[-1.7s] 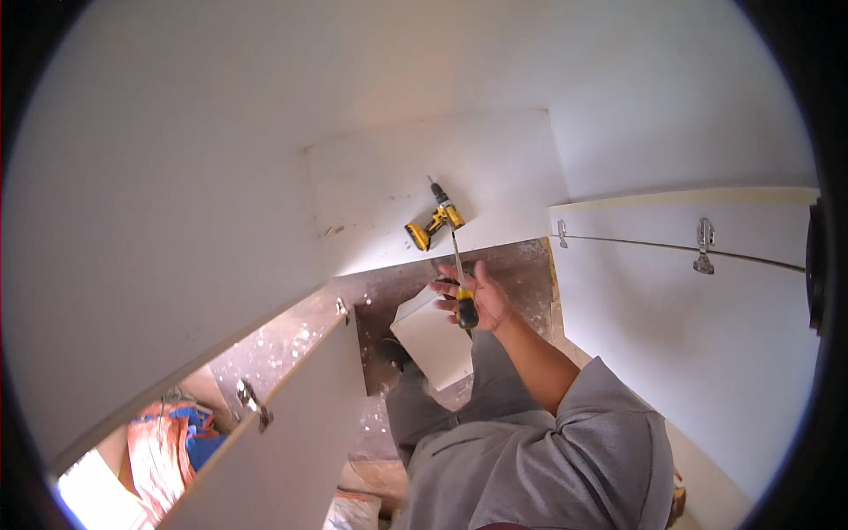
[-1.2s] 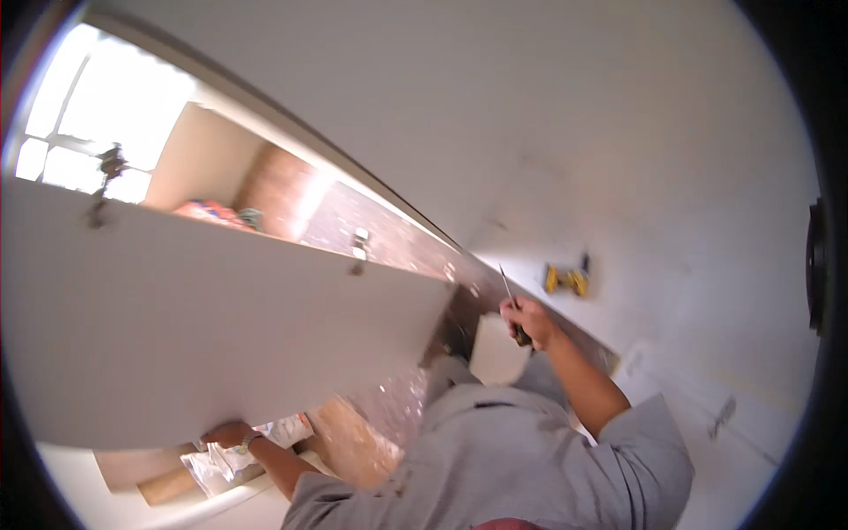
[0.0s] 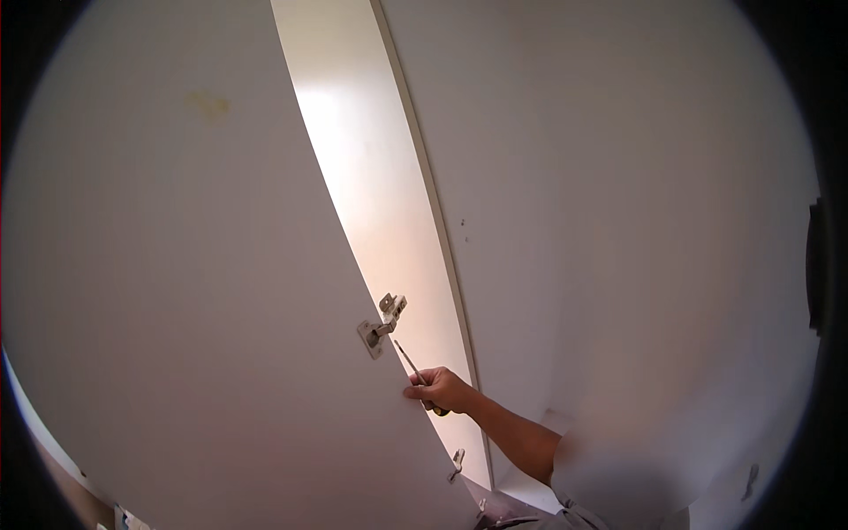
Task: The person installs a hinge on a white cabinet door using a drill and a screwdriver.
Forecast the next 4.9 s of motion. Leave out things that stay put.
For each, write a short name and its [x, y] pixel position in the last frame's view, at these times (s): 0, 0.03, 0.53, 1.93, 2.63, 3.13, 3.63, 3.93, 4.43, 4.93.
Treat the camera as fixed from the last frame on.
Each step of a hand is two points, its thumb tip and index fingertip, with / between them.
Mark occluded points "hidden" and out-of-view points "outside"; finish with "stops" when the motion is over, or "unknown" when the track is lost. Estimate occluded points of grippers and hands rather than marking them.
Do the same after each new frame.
yellow and black screwdriver: [423, 382] [422, 382] [419, 378] hidden hidden hidden [443, 413] [443, 414] [416, 392] [444, 411]
white cabinet door with hinges: [212, 305] [213, 305] [264, 396] [292, 509] [289, 507] [296, 498] [304, 488] [344, 479] [269, 430] [148, 252]
left hand: outside outside [185, 520]/[193, 519] [170, 485]/[148, 482] [169, 488]/[168, 481] [177, 482]/[162, 474] [175, 484]/[165, 480] [174, 485]/[149, 477] [145, 510]/[161, 503] unknown
right hand: [403, 392]/[407, 393] [404, 392]/[409, 393] [396, 390]/[405, 386] [416, 373]/[429, 374] [417, 373]/[427, 376] [413, 372]/[425, 376] [407, 375]/[419, 374] [404, 387]/[414, 383] [403, 408]/[411, 408] [428, 424]/[441, 425]

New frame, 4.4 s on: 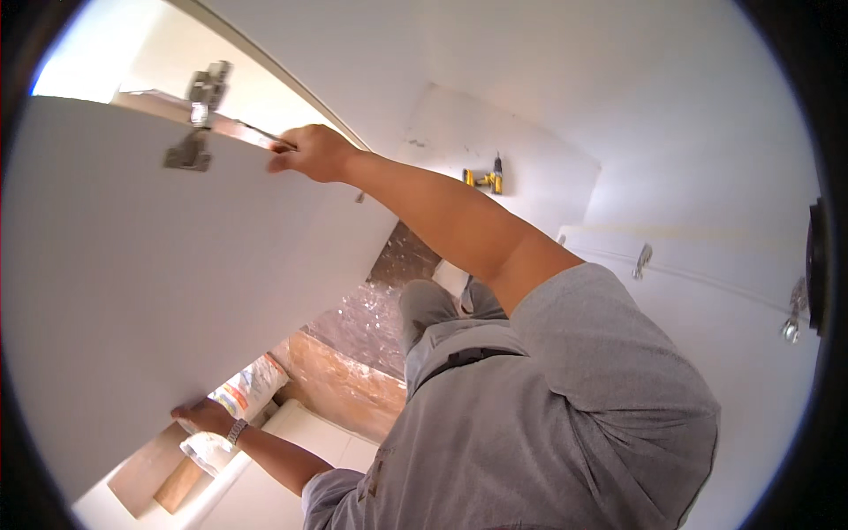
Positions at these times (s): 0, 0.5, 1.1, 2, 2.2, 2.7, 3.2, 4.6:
yellow and black screwdriver: [281, 142] [315, 156] [400, 155] hidden hidden hidden hidden hidden
right hand: [269, 170]/[282, 158] [301, 178]/[316, 172] [374, 134]/[374, 133] unknown

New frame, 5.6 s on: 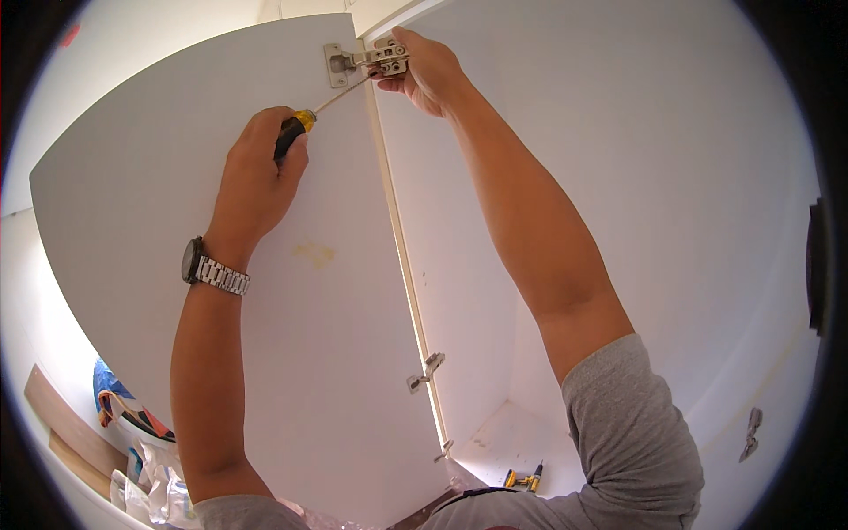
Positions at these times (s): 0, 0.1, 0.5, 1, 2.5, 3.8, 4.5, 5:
yellow and black screwdriver: [307, 118] [305, 117] [355, 75] [366, 69] [354, 66] [346, 60] [314, 58] [290, 58]
left hand: [300, 137]/[290, 114] [298, 136]/[290, 115] [313, 82]/[325, 57] [316, 72]/[340, 55] [321, 66]/[309, 55] [318, 47]/[300, 59] [321, 64]/[304, 71] [307, 50]/[306, 73]
right hand: [398, 32]/[376, 48] [399, 30]/[375, 48] [402, 37]/[377, 56] [397, 33]/[377, 51] [391, 36]/[372, 54] [395, 24]/[375, 46] [382, 31]/[371, 51] [400, 6]/[368, 41]

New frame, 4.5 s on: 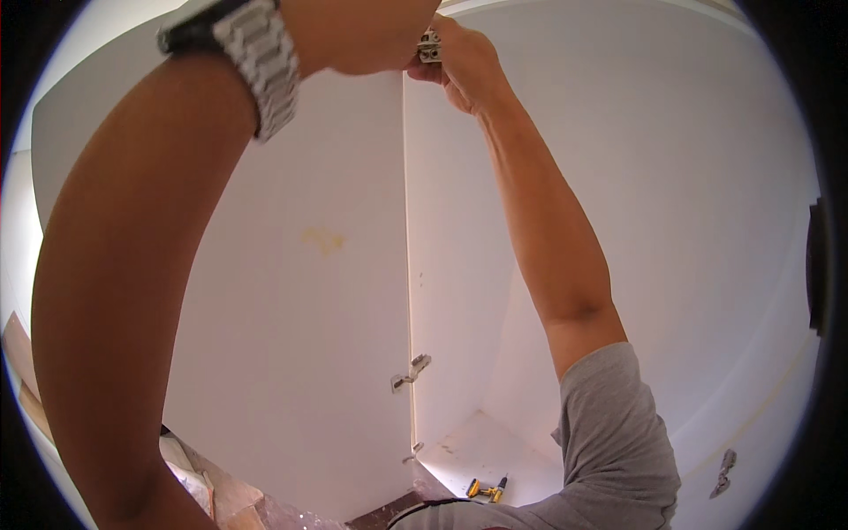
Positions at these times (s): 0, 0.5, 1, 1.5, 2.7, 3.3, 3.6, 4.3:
yellow and black screwdriver: [365, 26] [340, 19] [381, 42] hidden hidden hidden hidden hidden
left hand: [372, 33]/[351, 37] [362, 15]/[353, 40] [367, 40]/[338, 62] [383, 42]/[345, 59] [376, 55]/[339, 68] [387, 45]/[356, 66] [374, 44]/[341, 63] [373, 41]/[341, 59]
right hand: [431, 17]/[414, 35] outside/[412, 24] [456, 9]/[402, 21] [454, 20]/[411, 30] [447, 18]/[411, 31] stops

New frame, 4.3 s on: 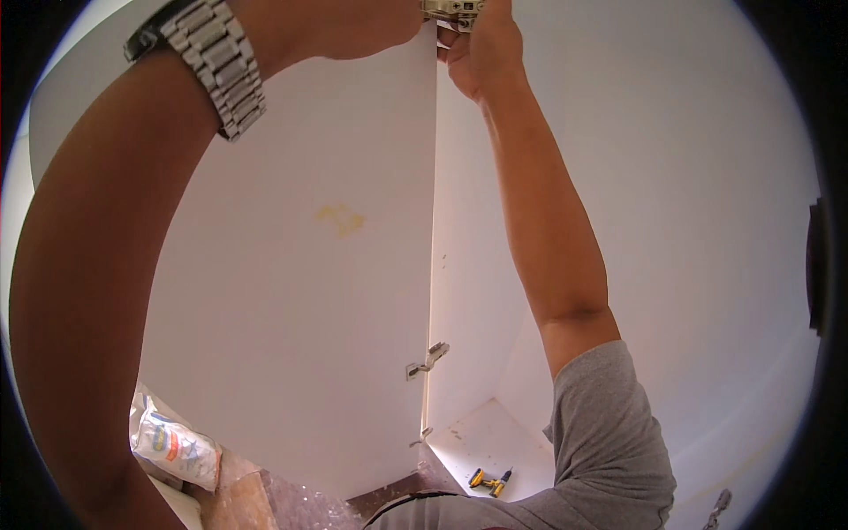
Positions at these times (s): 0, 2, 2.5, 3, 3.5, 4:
yellow and black screwdriver: hidden [283, 29] [279, 37] [324, 6] [345, 9] outside
white cabinet door with hinges: [302, 278] [309, 260] [304, 263] [301, 274] stops
left hand: [394, 6]/[357, 26] [290, 38]/[287, 22] [280, 47]/[279, 34] [325, 19]/outside [338, 18]/outside outside
right hand: outside [530, 8]/[450, 4] [429, 4]/[445, 8] [422, 14]/outside [420, 24]/[453, 10] [428, 19]/[443, 17]

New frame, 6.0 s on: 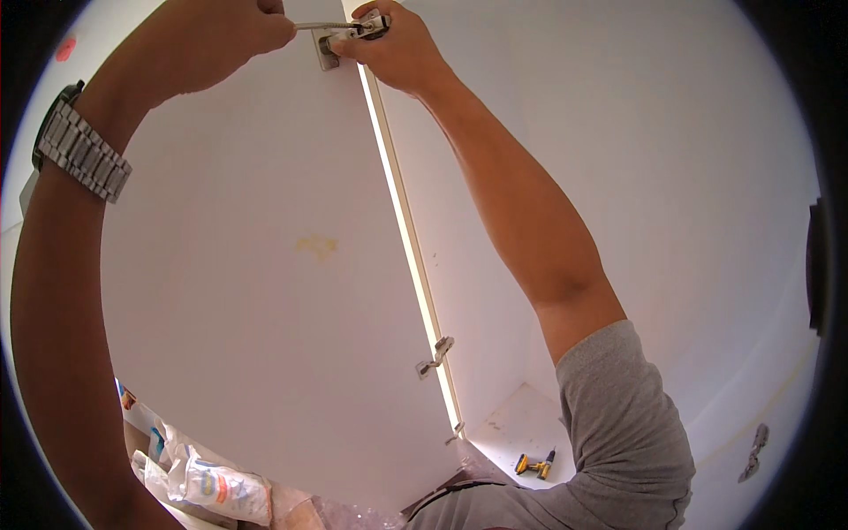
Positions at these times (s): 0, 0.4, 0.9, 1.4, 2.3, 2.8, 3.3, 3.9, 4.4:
yellow and black screwdriver: [299, 26] [273, 34] [277, 30] [262, 33] [285, 28] [279, 14] [250, 36] [277, 26] [254, 35]
left hand: [265, 50]/[237, 76] [277, 22]/[247, 50] [268, 37]/[241, 48] [252, 40]/[228, 49] [269, 27]/[238, 46] [260, 17]/[250, 1] [252, 25]/[242, 40] [262, 28]/[231, 42] [237, 41]/[229, 36]
right hand: [333, 49]/[359, 20] [331, 38]/[355, 20] [332, 49]/[357, 22] [328, 37]/[349, 20] [333, 34]/[352, 17] [330, 32]/[346, 18] [328, 26]/[351, 25] [324, 28]/[346, 34] [326, 26]/[348, 33]

